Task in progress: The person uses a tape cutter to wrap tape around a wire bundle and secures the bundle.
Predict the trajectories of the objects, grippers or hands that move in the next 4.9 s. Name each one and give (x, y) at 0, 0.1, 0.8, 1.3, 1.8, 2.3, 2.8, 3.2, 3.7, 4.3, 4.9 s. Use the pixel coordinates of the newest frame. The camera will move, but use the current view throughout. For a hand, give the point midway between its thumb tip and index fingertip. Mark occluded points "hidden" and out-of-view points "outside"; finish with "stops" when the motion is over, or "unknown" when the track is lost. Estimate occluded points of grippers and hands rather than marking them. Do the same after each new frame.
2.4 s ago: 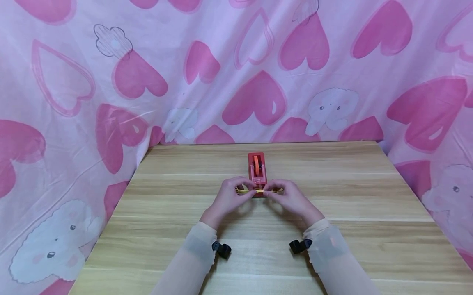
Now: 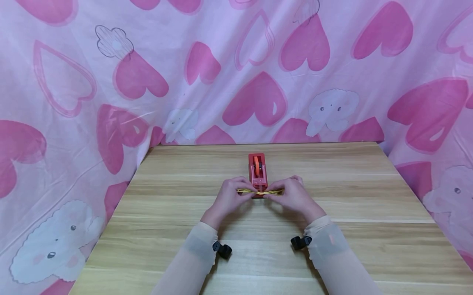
right hand: (266, 196) (266, 196) (266, 195) (266, 194) (266, 194) (265, 191) (262, 183) stops

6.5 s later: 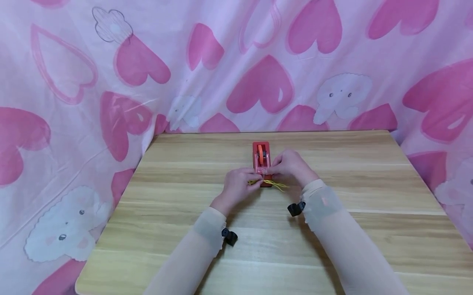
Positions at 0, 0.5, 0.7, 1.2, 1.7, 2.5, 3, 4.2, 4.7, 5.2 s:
right hand: (269, 174) (269, 175) (269, 176) (271, 169) (268, 183) (268, 186) stops

